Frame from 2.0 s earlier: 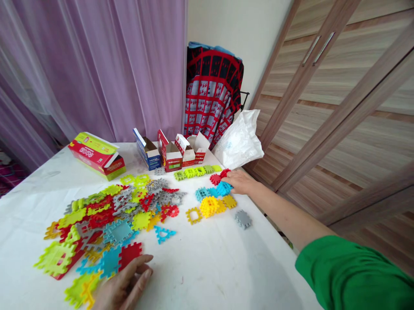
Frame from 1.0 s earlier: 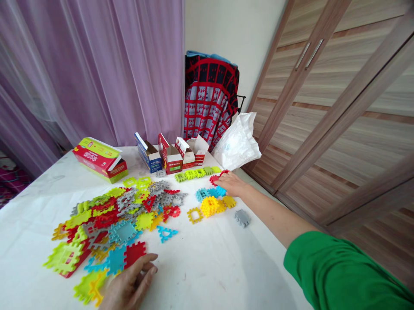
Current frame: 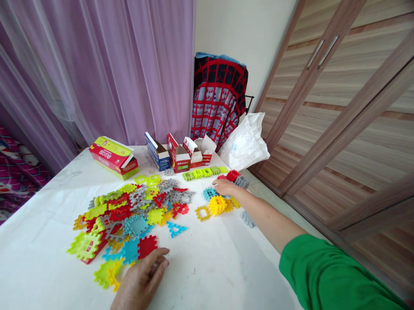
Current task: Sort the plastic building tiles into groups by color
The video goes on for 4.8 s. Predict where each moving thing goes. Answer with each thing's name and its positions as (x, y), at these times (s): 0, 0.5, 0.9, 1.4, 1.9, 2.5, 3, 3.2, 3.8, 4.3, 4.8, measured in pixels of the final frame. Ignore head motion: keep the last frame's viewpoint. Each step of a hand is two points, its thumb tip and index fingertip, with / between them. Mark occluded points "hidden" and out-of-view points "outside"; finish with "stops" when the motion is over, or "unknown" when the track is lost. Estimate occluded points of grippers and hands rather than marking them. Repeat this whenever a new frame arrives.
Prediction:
solid bright blue square tile: (130, 251) (130, 251) (130, 251) (130, 251) (130, 251) (130, 251) (136, 251) (128, 254) (167, 236) (175, 236) (191, 226)
left hand: (166, 262)/(169, 255) (166, 262)/(169, 256) (166, 263)/(170, 255) (158, 258)/(162, 254) (110, 255)/(111, 248) (113, 262)/(117, 253) (133, 267)/(135, 250) (127, 261)/(127, 253) (162, 235)/(161, 242) (171, 231)/(170, 234) (172, 235)/(172, 228)
right hand: (216, 187)/(213, 186) (209, 189)/(214, 189) (213, 192)/(212, 193) (209, 187)/(203, 185) (175, 239)/(173, 230) (185, 228)/(181, 221) (185, 231)/(179, 230) (186, 231)/(179, 230) (180, 237)/(180, 220) (178, 245)/(176, 222) (196, 227)/(191, 212)

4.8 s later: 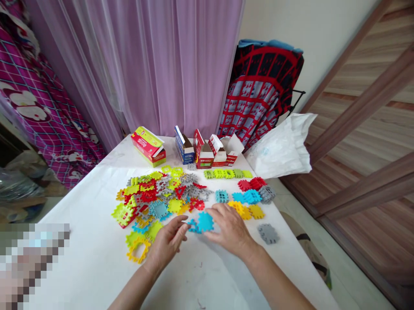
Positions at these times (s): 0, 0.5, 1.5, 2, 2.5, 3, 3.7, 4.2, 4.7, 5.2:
solid bright blue square tile: (205, 222) (239, 197) (240, 199) (239, 195) stops
left hand: (188, 226)/(188, 220) (171, 240)/(175, 231) (174, 237)/(177, 228) (175, 237)/(177, 228) (174, 237)/(177, 228) (173, 236)/(176, 227) (162, 224)/(164, 213) (159, 205)/(158, 207) (168, 218)/(167, 216) (171, 218)/(168, 221)
right hand: (210, 225)/(207, 210) (246, 199)/(243, 195) (249, 209)/(241, 199) (244, 202)/(237, 193) (240, 203)/(234, 192) (243, 197)/(233, 189) (199, 227)/(190, 225) (201, 225)/(194, 224) stops

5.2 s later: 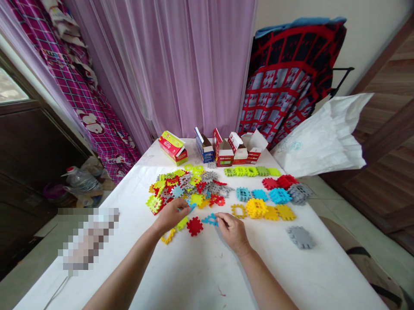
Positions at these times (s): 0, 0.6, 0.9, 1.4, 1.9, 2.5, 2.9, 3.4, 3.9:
blue square frame tile: (191, 208) (211, 219) (214, 221) (219, 227) (217, 236) (218, 233) (220, 229) (235, 222) (265, 188)
left hand: (192, 209)/(189, 212) (207, 213)/(204, 220) (212, 216)/(211, 221) (212, 207)/(209, 211) (213, 231)/(215, 225) (215, 227)/(220, 219) (201, 212)/(207, 210) (186, 219)/(191, 214) (189, 219)/(192, 213)
right hand: (220, 218)/(214, 217) (214, 228)/(213, 210) (217, 229)/(216, 213) (230, 221)/(228, 223) (225, 236)/(221, 230) (230, 238)/(223, 234) (226, 238)/(220, 219) (238, 229)/(231, 210) (271, 194)/(261, 187)

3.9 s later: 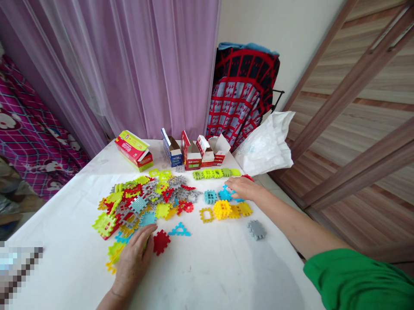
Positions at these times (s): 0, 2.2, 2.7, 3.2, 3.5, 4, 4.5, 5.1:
blue square frame tile: (229, 190) (240, 193) stops
solid pale blue square tile: (138, 204) (138, 204) (138, 204) (138, 208) (138, 205) (166, 219) (183, 228) (187, 232)
left hand: (152, 237)/(157, 228) (154, 237)/(158, 227) (152, 237)/(160, 230) (138, 215)/(140, 207) (141, 209)/(138, 199) (163, 221)/(159, 219) (181, 232)/(177, 231) (184, 233)/(181, 234)
right hand: (234, 195)/(226, 189) (244, 194)/(237, 193) (190, 235)/(179, 235) (191, 236)/(181, 235) (190, 235)/(181, 235) (190, 234)/(183, 231) (192, 231)/(190, 228) (196, 236)/(194, 224)

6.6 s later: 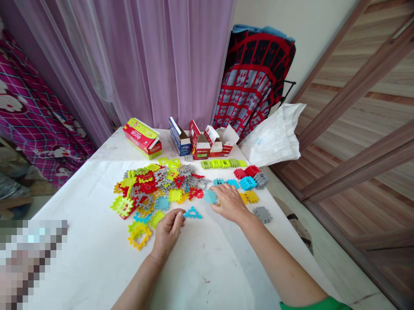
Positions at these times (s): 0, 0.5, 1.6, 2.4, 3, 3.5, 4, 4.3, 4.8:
solid pale blue square tile: (210, 196) (208, 186) (204, 184) (202, 184) (205, 186) stops
left hand: (184, 214)/(185, 215) (182, 213)/(185, 215) (155, 199)/(157, 195) (155, 200)/(157, 196) (155, 200)/(157, 196) (149, 201)/(150, 198) (141, 224)/(144, 218) (144, 234)/(144, 223) (153, 238)/(156, 226)
right hand: (213, 203)/(209, 191) (212, 191)/(209, 185) (206, 188)/(201, 182) (206, 189)/(200, 183) (208, 191)/(203, 182) (201, 199)/(196, 199) (200, 209)/(197, 209) (200, 211)/(196, 211) (199, 212)/(194, 211)

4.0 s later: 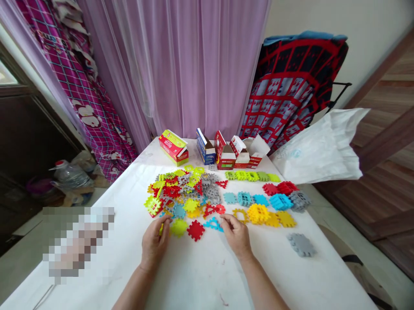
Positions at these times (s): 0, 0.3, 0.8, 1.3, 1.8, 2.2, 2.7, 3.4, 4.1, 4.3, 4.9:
gray window tile: hidden hidden hidden (212, 195) (212, 192) (214, 193) (217, 211) (225, 222) (221, 226) (221, 226) (299, 205)
left hand: (167, 223)/(170, 218) (168, 233)/(169, 223) (176, 239)/(179, 228) (183, 238)/(185, 229) (212, 201)/(213, 194) (214, 192)/(211, 194) (217, 212)/(209, 213) (221, 224)/(217, 223) (216, 222)/(213, 228) (219, 226)/(214, 231) (211, 219)/(212, 224)
right hand: (222, 219)/(218, 219) (222, 221)/(217, 221) (220, 222)/(215, 220) (222, 219)/(217, 218) (227, 215)/(221, 214) (226, 216)/(221, 216) (227, 215)/(222, 211) (231, 216)/(227, 213) (225, 237)/(222, 211) (225, 238)/(221, 214) (296, 215)/(290, 197)

